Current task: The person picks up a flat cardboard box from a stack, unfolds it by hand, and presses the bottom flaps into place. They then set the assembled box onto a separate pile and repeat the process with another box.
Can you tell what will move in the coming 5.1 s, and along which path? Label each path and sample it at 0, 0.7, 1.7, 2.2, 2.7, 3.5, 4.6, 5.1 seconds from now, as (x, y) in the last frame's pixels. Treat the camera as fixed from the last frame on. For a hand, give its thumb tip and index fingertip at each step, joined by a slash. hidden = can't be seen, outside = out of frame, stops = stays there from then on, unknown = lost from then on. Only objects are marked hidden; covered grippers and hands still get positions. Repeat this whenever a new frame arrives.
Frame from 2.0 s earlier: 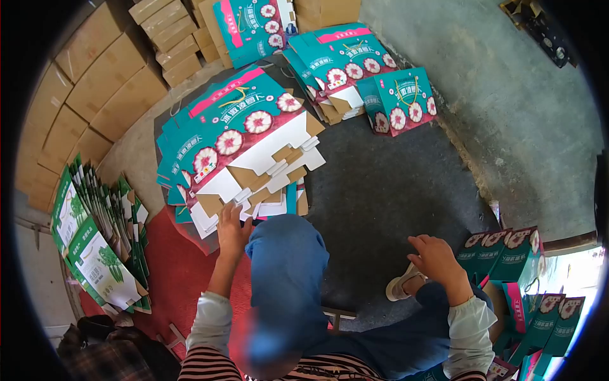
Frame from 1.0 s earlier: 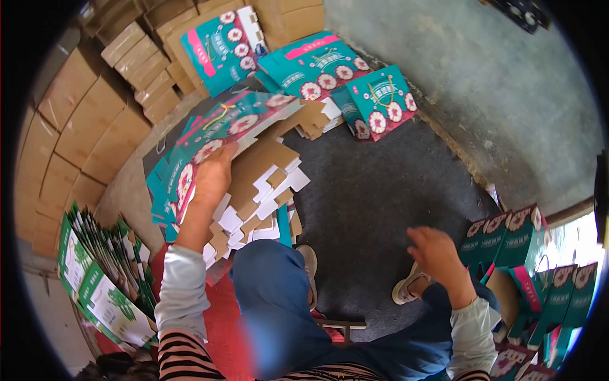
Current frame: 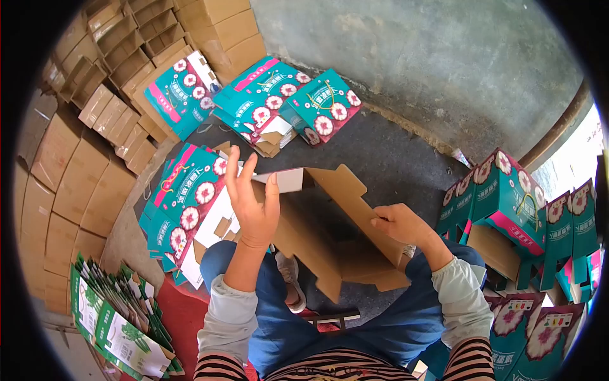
teal and pink cardboard gift box: (328, 231) (346, 205) (358, 203) (359, 199) (357, 205) (364, 210) (356, 206) (335, 191)
left hand: (270, 176)/(254, 156) (315, 197)/(300, 174) (340, 225)/(323, 195) (350, 228)/(351, 192) (350, 227)/(349, 193) (366, 264)/(360, 234) (342, 265)/(352, 247) (321, 222)/(307, 206)
right hand: (375, 222)/(380, 222) (376, 207)/(381, 207) (367, 173)/(360, 153) (360, 158)/(361, 141) (379, 281)/(376, 271) (372, 225)/(381, 202) (410, 187)/(402, 184) (391, 156)/(392, 157)

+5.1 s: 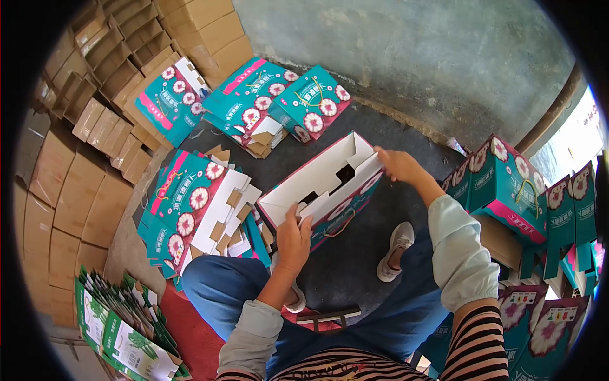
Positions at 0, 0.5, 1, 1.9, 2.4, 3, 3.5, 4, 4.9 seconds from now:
teal and pink cardboard gift box: (324, 189) (321, 187) (323, 185) (333, 206) (329, 174) (342, 211) (343, 210) (346, 214) (343, 216)
left hand: (310, 221)/(296, 206) (314, 219)/(300, 197) (321, 223)/(313, 206) (265, 211)/(284, 218) (250, 209)/(265, 207) (290, 225)/(279, 222) (310, 229)/(298, 224) (297, 232)/(295, 227) (312, 242)/(314, 223)
right hand: (379, 150)/(382, 150) (357, 181)/(353, 157) (355, 202)/(349, 178) (381, 147)/(379, 167) (402, 153)/(393, 169) (387, 180)/(387, 183) (374, 187)/(378, 184) (378, 174)/(382, 167) (378, 202)/(369, 176)

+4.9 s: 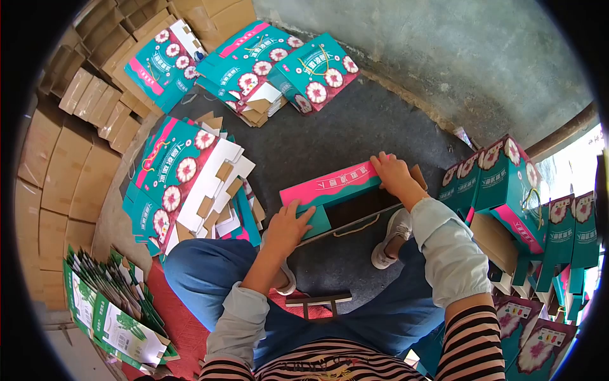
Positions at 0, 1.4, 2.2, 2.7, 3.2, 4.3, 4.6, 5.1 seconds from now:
teal and pink cardboard gift box: (344, 200) (345, 197) (345, 194) (345, 188) (519, 136) (536, 182) stops
left hand: (309, 227)/(313, 206) (305, 231)/(311, 212) (305, 220)/(286, 203) (299, 211)/(291, 201) (474, 167)/(465, 134) (387, 225)/(392, 201) (253, 238)/(237, 226) (240, 227)/(233, 211)
right hand: (383, 187)/(376, 158) (387, 200)/(395, 185) (395, 177)/(398, 170) (391, 172)/(399, 162) (564, 211)/(575, 206) (479, 206)/(482, 182) (420, 229)/(417, 206) (393, 229)/(387, 211)

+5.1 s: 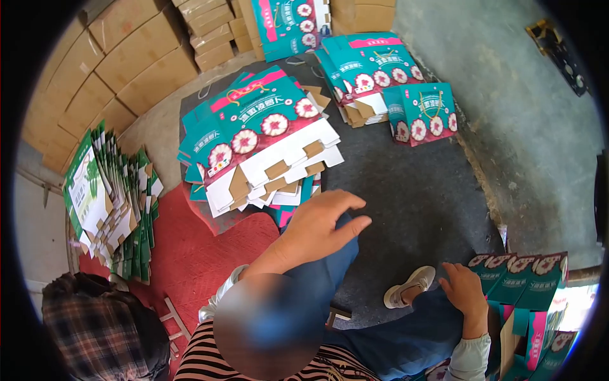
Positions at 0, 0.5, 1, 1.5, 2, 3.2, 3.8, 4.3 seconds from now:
teal and pink cardboard gift box: (259, 131) (259, 131) (261, 131) (261, 131) (284, 93) (423, 223) (410, 224) (414, 220)
left hand: (366, 223)/(362, 204) (262, 189)/(247, 158) (260, 186)/(248, 159) (244, 170)/(249, 152) (284, 86)/(288, 67) (383, 291)/(408, 271) (393, 279)/(395, 260) (395, 287)/(402, 259)
right hand: (443, 282)/(447, 266) (444, 283)/(447, 269) (438, 281)/(442, 267) (440, 285)/(445, 273) (437, 274)/(441, 262) (455, 202)/(452, 203) (454, 201)/(461, 192) (440, 229)/(443, 223)

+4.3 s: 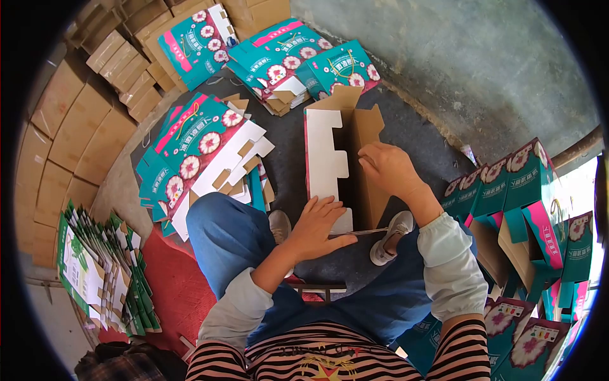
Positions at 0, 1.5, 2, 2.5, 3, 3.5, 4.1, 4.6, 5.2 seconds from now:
teal and pink cardboard gift box: (343, 167) (343, 177) (341, 178) (334, 182) (354, 201) (340, 127) (347, 190) (344, 196) (343, 197)
left hand: (347, 234)/(343, 205) (328, 213)/(308, 190) (340, 223)/(326, 201) (300, 208)/(276, 191) (283, 203)/(299, 217) (287, 208)/(270, 176) (289, 210)/(284, 205) (312, 213)/(302, 207) (314, 219)/(302, 209)
right hand: (364, 161)/(366, 155) (395, 135)/(388, 145) (366, 194)/(361, 170) (380, 159)/(389, 142) (405, 136)/(400, 160) (437, 126)/(417, 135) (408, 167)/(403, 171) (382, 186)/(385, 181) (379, 165)/(385, 157)

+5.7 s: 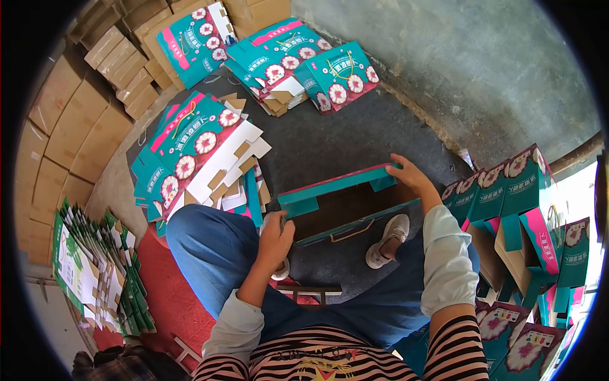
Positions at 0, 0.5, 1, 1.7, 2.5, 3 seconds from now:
left hand: (290, 222)/(286, 216) (301, 221)/(298, 212) (306, 230)/(313, 216) (306, 229)/(312, 216) (298, 244)/(303, 226) (308, 233)/(292, 213)
right hand: (386, 170)/(392, 154) (376, 195)/(369, 167) (376, 195)/(369, 166) (384, 196)/(393, 197) (388, 203)/(394, 192) (394, 162)/(401, 165)

